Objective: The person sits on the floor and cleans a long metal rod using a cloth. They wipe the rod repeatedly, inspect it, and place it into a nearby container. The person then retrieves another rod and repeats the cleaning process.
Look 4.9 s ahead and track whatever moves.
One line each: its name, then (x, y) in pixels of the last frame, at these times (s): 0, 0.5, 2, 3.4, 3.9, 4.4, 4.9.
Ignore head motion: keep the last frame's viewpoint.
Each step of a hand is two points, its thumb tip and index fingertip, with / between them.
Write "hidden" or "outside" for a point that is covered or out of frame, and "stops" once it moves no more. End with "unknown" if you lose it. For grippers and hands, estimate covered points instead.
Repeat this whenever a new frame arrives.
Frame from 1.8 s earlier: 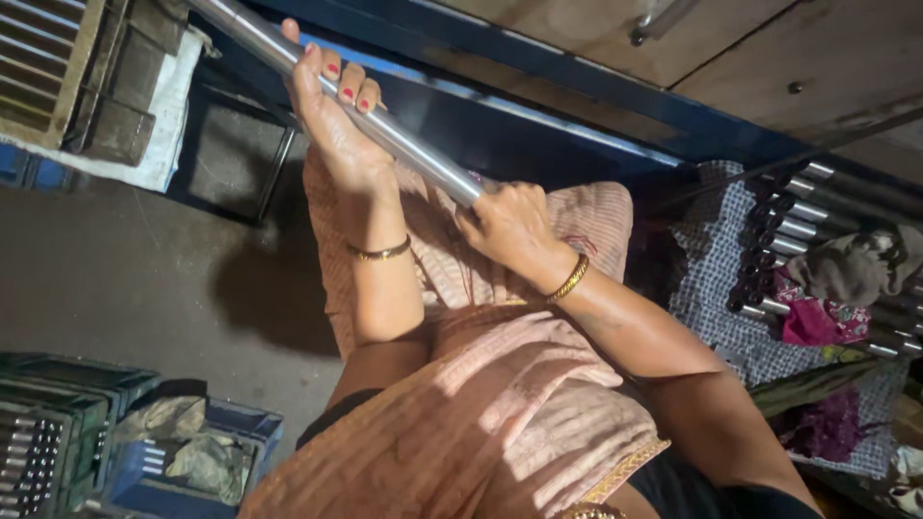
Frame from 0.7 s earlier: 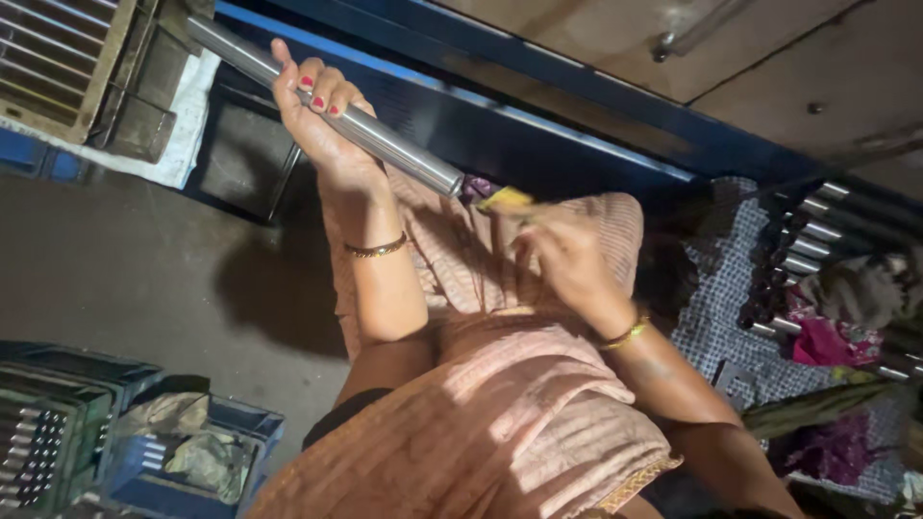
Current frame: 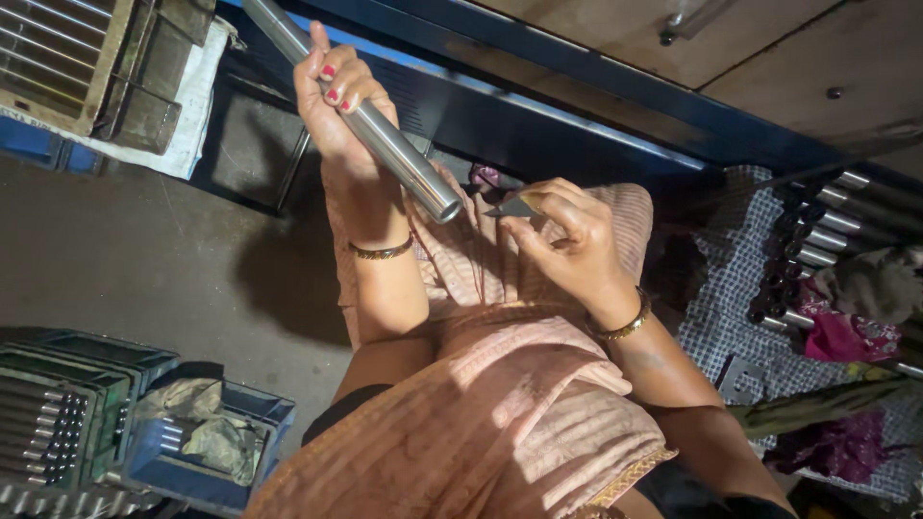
polished steel tube: (353, 107) (381, 112) (379, 104) (399, 111) (411, 119) (433, 113) (387, 93)
flat grey metal gauge: (512, 208) hidden (504, 182) (465, 189) (456, 148) (487, 112) (526, 120)
left hand: (312, 48)/(314, 24) (348, 43)/(350, 79) (346, 50)/(343, 27) (366, 51)/(383, 25) (383, 62)/(391, 62) (399, 64)/(399, 84) (348, 50)/(353, 57)
right hand: (506, 223)/(521, 205) (507, 240)/(479, 196) (480, 219)/(480, 175) (442, 227)/(440, 184) (426, 196)/(425, 149) (450, 161)/(460, 111) (482, 166)/(502, 122)

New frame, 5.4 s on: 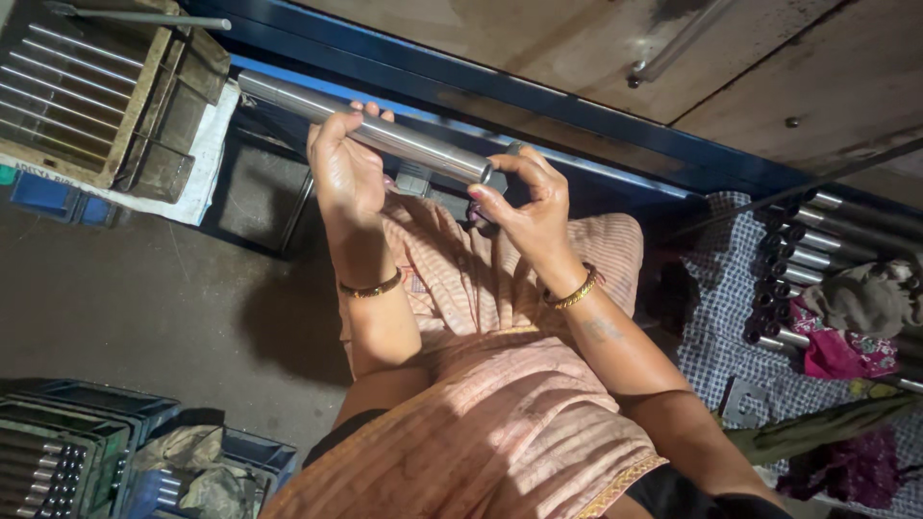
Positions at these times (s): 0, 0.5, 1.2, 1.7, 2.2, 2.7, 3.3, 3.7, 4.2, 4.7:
polished steel tube: (366, 130) (358, 121) (388, 132) (387, 153) (375, 161) (353, 141) (300, 122) (266, 139) (222, 140) (291, 171)
flat grey metal gauge: (500, 173) (498, 173) (489, 149) (444, 152) (394, 154) (366, 135) hidden hidden hidden (312, 91)
left hand: (355, 116)/(344, 102) (358, 119)/(333, 89) (368, 105)/(369, 104) (368, 116)/(377, 109) (386, 118)/(395, 108) (364, 127)/(374, 112) (288, 136)/(295, 125) (251, 145)/(259, 140) (219, 117)/(195, 124) (295, 118)/(288, 149)
right hand: (470, 190)/(490, 167) (469, 183)/(489, 170) (439, 204)/(467, 156) (377, 225)/(386, 176) (356, 194)/(365, 143) (333, 175)/(341, 121) (277, 129)/(282, 82) (270, 126)/(268, 85) (373, 87)/(357, 77) (318, 132)/(305, 91)

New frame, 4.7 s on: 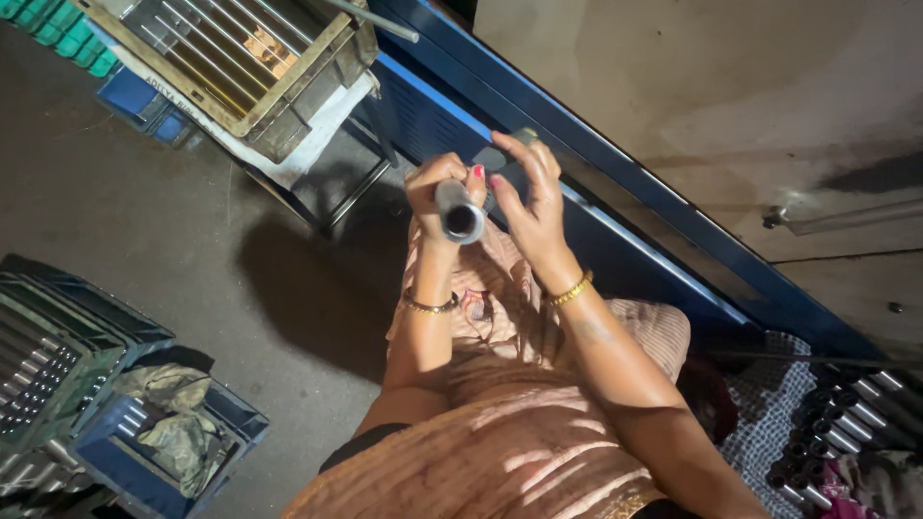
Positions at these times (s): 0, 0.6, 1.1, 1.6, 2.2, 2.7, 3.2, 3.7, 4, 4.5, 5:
polished steel tube: (457, 208) (476, 239) (472, 246) (472, 229) (548, 186) (334, 8) outside outside outside outside hidden
yellow sandpaper piece: hidden (497, 210) (491, 215) (499, 185) (597, 78) hidden hidden hidden hidden hidden hidden
flat grey metal gauge: (505, 151) (481, 216) (475, 221) (486, 192) (594, 109) (530, 113) (563, 110) (531, 66) (530, 72) (550, 86) (634, 131)
left hand: (481, 168)/(461, 189) (507, 211)/(480, 200) (521, 206)/(495, 204) (527, 203)/(516, 199) (520, 226)/(505, 202) (408, 118)/(394, 115) outside outside outside outside (498, 71)/(504, 61)
right hand: (495, 185)/(498, 149) (466, 272)/(460, 233) (463, 267)/(453, 237) (459, 247)/(462, 207) (573, 193)/(570, 133) (536, 141)/(542, 94) (577, 122)/(573, 98) (539, 78)/(535, 63) (540, 83)/(536, 69) (565, 94)/(560, 76) (646, 142)/(653, 114)

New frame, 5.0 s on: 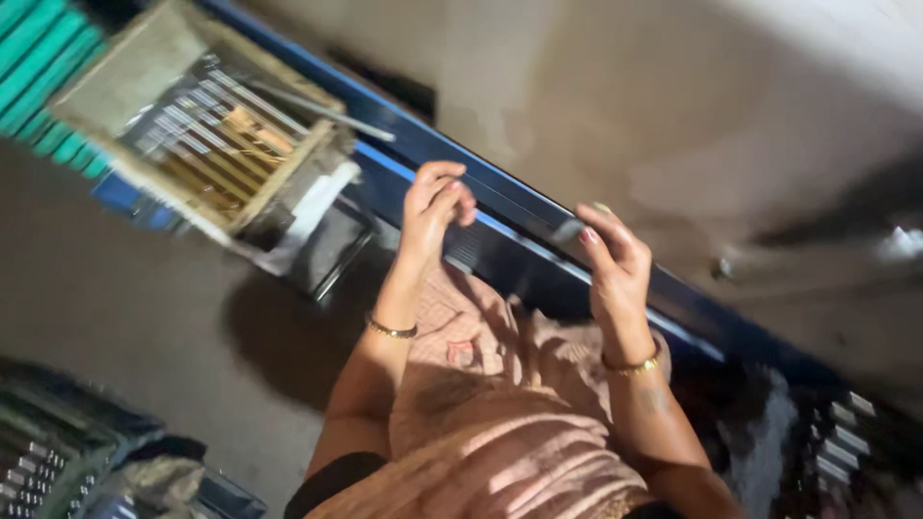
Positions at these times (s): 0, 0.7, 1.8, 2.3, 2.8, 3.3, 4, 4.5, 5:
flat grey metal gauge: (571, 231) (864, 456) hidden outside outside outside hidden hidden hidden
grey and pink rag bundle: outside outside (867, 511) (703, 379) (678, 353) (667, 368) (880, 448) (873, 480) (873, 480)
beige sliding machine door with handle: (707, 123) (707, 123) (707, 123) (707, 123) (707, 123) (707, 123) (707, 123) (707, 123) (687, 61)
left hand: (454, 183)/(459, 173) (725, 325)/(744, 313) (752, 256)/(749, 225) (754, 436)/(778, 365) (751, 379)/(763, 343) (698, 336)/(744, 349) (804, 372)/(842, 361) (800, 247)/(856, 259) (745, 203)/(785, 207)
right hand: (584, 234)/(586, 211) (858, 465)/(889, 465) (835, 516)/outside (754, 445)/(764, 415) (800, 439)/(779, 390) (749, 422)/(770, 365) outside outside outside

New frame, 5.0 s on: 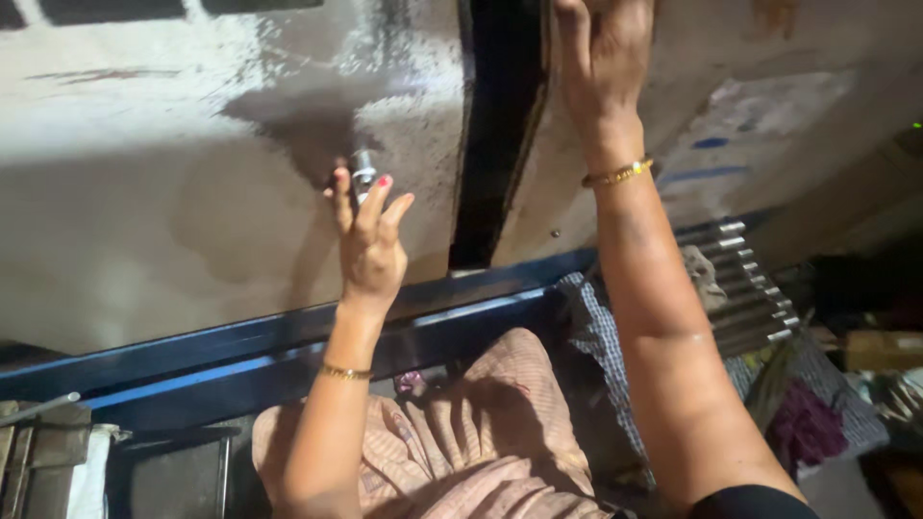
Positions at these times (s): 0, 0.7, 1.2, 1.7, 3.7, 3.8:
polished steel tube: hidden hidden hidden hidden (327, 56) (348, 117)
beige sliding machine door with handle: (224, 166) (99, 207) (13, 222) outside outside outside
left hand: (391, 214)/(410, 199) (181, 255)/(188, 216) (90, 277)/(77, 231) (81, 265)/(70, 228) (88, 258)/(87, 229) (81, 259)/(80, 230)
right hand: outside (586, 5)/(600, 1) (591, 3)/outside (591, 10)/(603, 0) (339, 30)/(323, 39) (356, 74)/(339, 85)

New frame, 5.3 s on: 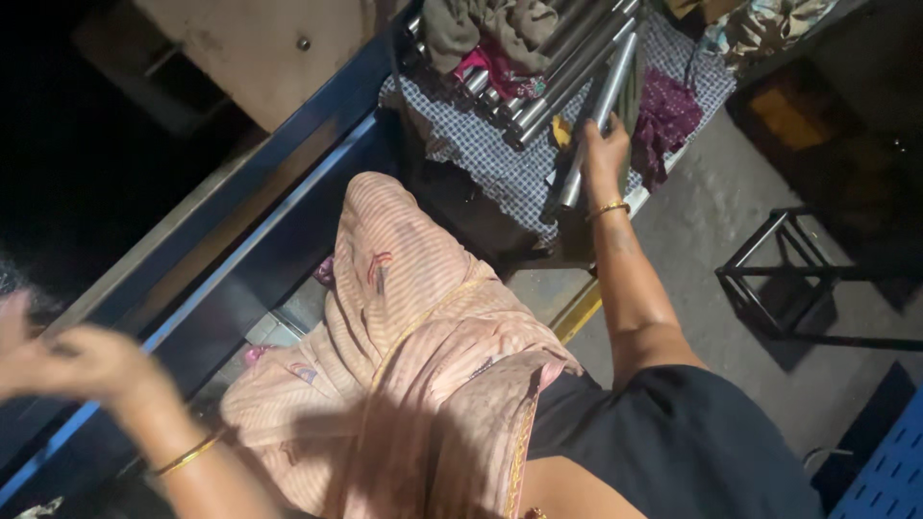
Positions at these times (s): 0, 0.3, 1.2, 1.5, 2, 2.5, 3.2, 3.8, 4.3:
polished steel tube: (598, 118) (594, 110) (600, 110) (597, 110) (591, 108) (596, 84) stops
yellow sandpaper piece: (561, 131) (561, 131) (561, 131) (554, 143) (457, 100) (450, 89) hidden hidden (441, 78)
flat grey metal gauge: hidden hidden (558, 172) (554, 168) (508, 139) (457, 107) hidden hidden hidden
grey and pink rag bundle: (490, 36) (490, 36) (490, 36) (490, 36) (490, 36) (490, 36) (412, 66) (417, 100) (494, 78)
right hand: (589, 118)/(602, 107) (580, 114)/(602, 99) (585, 126)/(611, 107) (583, 128)/(611, 106) (573, 128)/(606, 106) (527, 54)/outside (440, 102)/(436, 67) (448, 112)/(441, 86) (518, 48)/(521, 38)

